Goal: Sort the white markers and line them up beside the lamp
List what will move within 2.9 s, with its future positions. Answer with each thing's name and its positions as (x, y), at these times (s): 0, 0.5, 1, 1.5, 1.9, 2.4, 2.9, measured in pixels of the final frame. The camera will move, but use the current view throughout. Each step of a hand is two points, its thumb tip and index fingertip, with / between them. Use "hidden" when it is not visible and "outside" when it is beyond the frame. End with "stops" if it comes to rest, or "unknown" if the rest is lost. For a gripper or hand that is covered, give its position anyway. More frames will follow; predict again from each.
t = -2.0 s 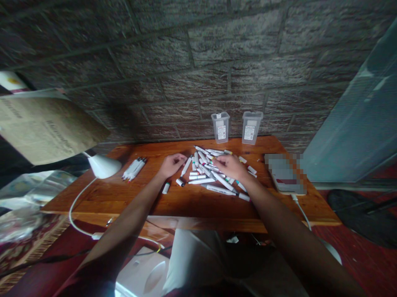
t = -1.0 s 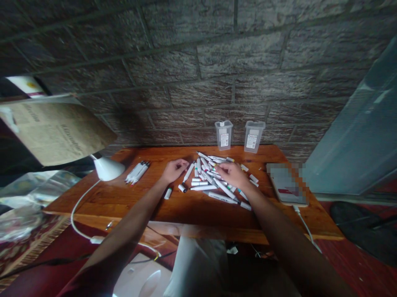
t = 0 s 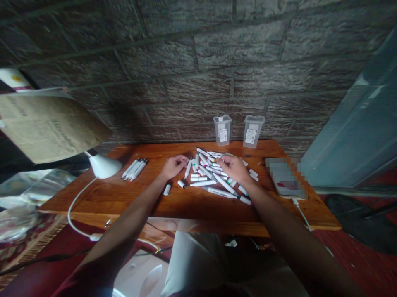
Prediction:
white marker: (189, 167) (189, 167) (189, 167) (183, 161) (186, 160) (182, 163) (174, 158)
left hand: (189, 161)/(189, 162) (189, 161)/(189, 162) (192, 162)/(190, 161) (190, 156)/(188, 160) (194, 155)/(189, 160) (188, 158)/(185, 163) (176, 153)/(176, 159)

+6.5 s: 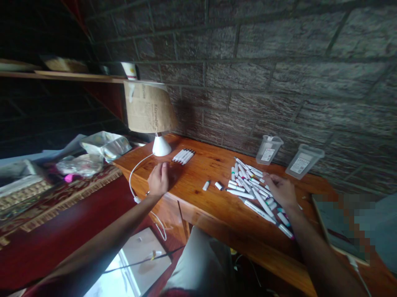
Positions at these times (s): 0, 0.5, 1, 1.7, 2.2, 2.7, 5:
white marker: (263, 203) (263, 203) (266, 208) (272, 188) (271, 179) (246, 157) (191, 160)
left hand: (164, 165)/(170, 165) (172, 163)/(173, 164) unknown
right hand: (265, 174)/(264, 183) (261, 180)/(260, 183) (256, 195)/(260, 197) (270, 181)/(272, 186) (269, 176)/(272, 178) (247, 161)/(247, 157) (193, 159)/(194, 161)

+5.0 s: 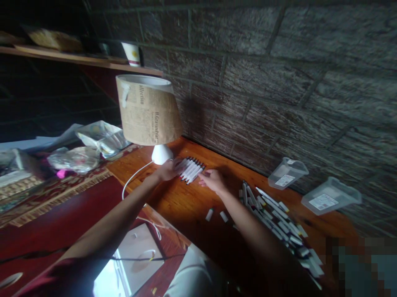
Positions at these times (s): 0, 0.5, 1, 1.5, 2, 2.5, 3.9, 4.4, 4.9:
white marker: (267, 197) (267, 195) (264, 191) (279, 186) (265, 205) (250, 194) (204, 172) (208, 178) (208, 178)
white marker: (245, 194) (245, 194) (245, 194) (245, 194) (245, 194) (245, 194) (245, 194) (247, 196) (229, 183)
white marker cap: (242, 203) (242, 203) (242, 203) (242, 203) (242, 203) (242, 203) (242, 203) (242, 203) (225, 199)
left hand: (187, 168)/(185, 165) (196, 176)/(193, 159) (198, 173)/(193, 159) (246, 170)/(245, 174) (265, 194)/(259, 204) (256, 185)/(250, 188) (206, 171)/(201, 170) (248, 188)/(238, 188) (229, 175)/(219, 176)
right hand: (198, 174)/(199, 175) (271, 198)/(269, 200) (263, 196)/(265, 199) (281, 186)/(277, 185) (269, 211)/(263, 202) (273, 205)/(273, 189) (282, 201)/(277, 194) stops

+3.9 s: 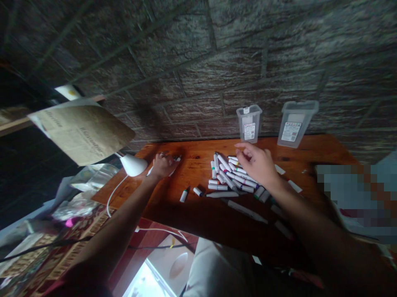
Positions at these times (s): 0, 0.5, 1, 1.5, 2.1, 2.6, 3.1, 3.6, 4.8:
white marker: (216, 163) (216, 167) (189, 162) (181, 165) (168, 168) stops
white marker: (223, 163) (223, 163) (223, 163) (223, 163) (223, 163) (223, 163) (223, 164) (221, 160) (224, 153)
white marker cap with green end: (213, 165) (213, 165) (201, 168) (189, 170) (193, 174) (201, 172) hidden hidden hidden
white marker cap: (214, 174) (214, 174) (189, 179) (176, 182) hidden hidden hidden hidden hidden
left hand: (178, 164)/(174, 165) (218, 160)/(211, 165) (195, 157)/(187, 162) unknown
right hand: (238, 154)/(234, 151) (238, 154)/(234, 153) (239, 154)/(235, 153) (238, 155)/(235, 155) (236, 156)/(233, 156) (237, 155)/(233, 155) (237, 155)/(233, 155) (240, 152)/(236, 152) (223, 165)/(239, 164)

